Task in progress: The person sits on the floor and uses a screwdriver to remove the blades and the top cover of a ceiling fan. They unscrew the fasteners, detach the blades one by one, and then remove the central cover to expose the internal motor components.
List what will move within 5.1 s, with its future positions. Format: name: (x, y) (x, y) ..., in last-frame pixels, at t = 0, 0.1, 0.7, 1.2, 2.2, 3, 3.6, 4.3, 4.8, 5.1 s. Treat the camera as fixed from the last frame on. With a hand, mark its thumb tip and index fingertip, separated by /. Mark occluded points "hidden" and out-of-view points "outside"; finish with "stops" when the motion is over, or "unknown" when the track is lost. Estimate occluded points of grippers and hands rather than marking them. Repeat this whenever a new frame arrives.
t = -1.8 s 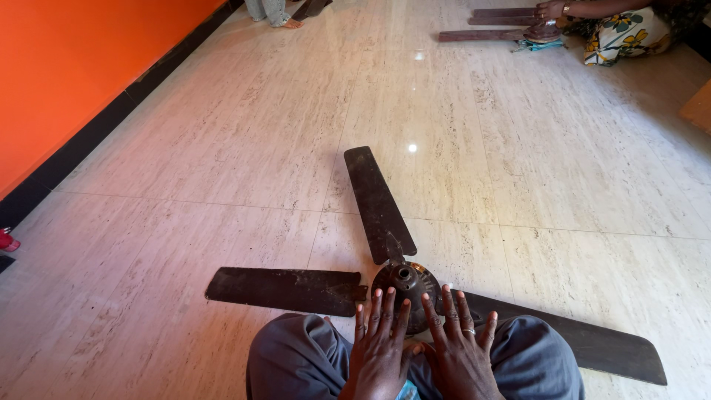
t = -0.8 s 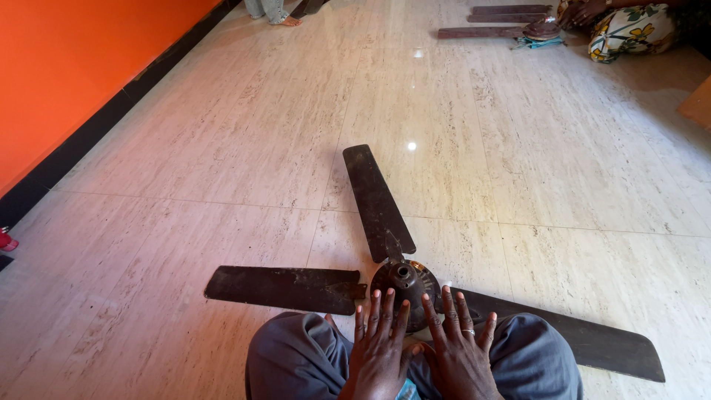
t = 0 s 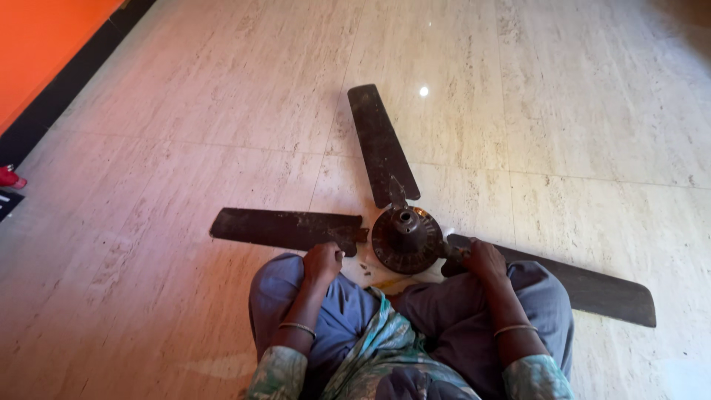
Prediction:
yellow-handled screwdriver: (391, 282) (391, 282) (391, 282) (412, 266) (456, 232) (447, 238) (447, 238) (443, 241) (437, 237) (446, 238)
left hand: (345, 252)/(342, 252) (348, 258)/(343, 256) (345, 267)/(345, 261) (356, 260)/(356, 249) (370, 254)/(366, 232) (372, 256)/(367, 236) stops
right hand: (462, 244)/(466, 230) (453, 251)/(456, 238) (403, 282)/(397, 272) (392, 299)/(372, 286) (457, 232)/(460, 214) (446, 240)/(445, 224) (449, 242)/(443, 226) (444, 243)/(440, 225) (441, 249)/(451, 240) (449, 244)/(456, 232)

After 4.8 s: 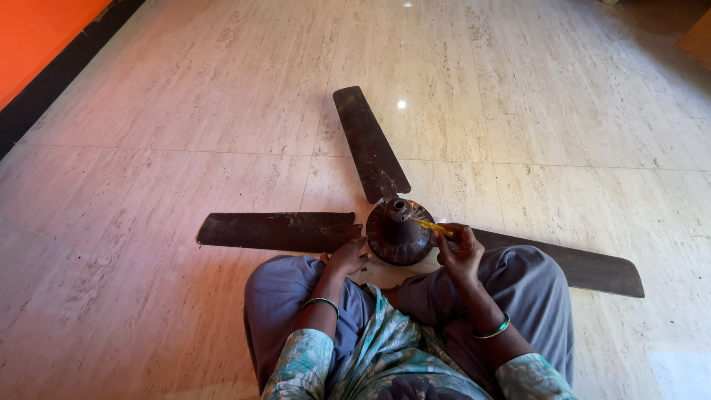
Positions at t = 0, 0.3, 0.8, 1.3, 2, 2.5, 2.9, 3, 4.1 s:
right hand: (437, 236)/(445, 227) (443, 230)/(449, 218) (444, 229)/(447, 216) (442, 229)/(447, 217) (443, 229)/(446, 216) (440, 225)/(443, 218) (441, 225)/(437, 213) (440, 224)/(438, 210) (441, 228)/(444, 218)

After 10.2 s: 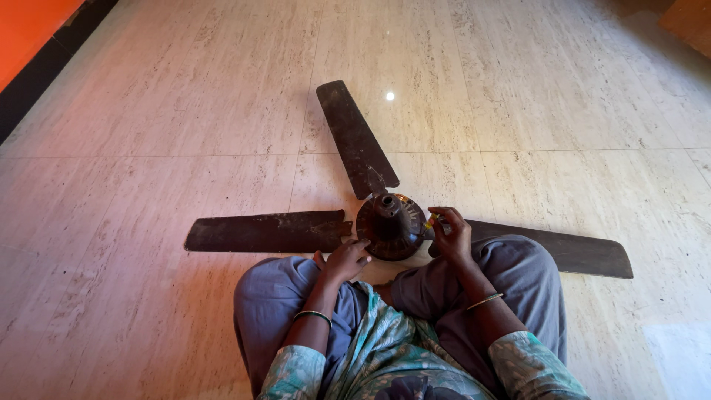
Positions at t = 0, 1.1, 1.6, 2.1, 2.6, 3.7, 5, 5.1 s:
right hand: (431, 219)/(431, 208) (442, 209)/(440, 199) (437, 212)/(439, 200) (430, 216)/(426, 210) (437, 209)/(441, 194) (437, 207)/(434, 198) stops

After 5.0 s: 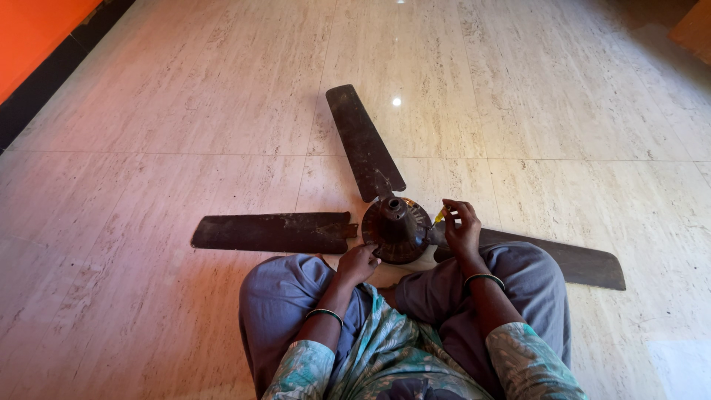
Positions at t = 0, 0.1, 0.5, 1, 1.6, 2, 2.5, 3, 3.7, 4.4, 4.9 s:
yellow-handled screwdriver: (440, 216) (440, 217) (439, 215) (439, 215) (437, 216) (439, 216) (453, 211) (447, 202) (471, 238) stops
right hand: (443, 209)/(444, 202) (443, 208)/(443, 201) (443, 209)/(444, 202) (444, 209)/(442, 201) (439, 212)/(440, 203) (443, 210)/(443, 200) (463, 203)/(469, 195) (437, 203)/(445, 200) (432, 228)/(434, 226) stops

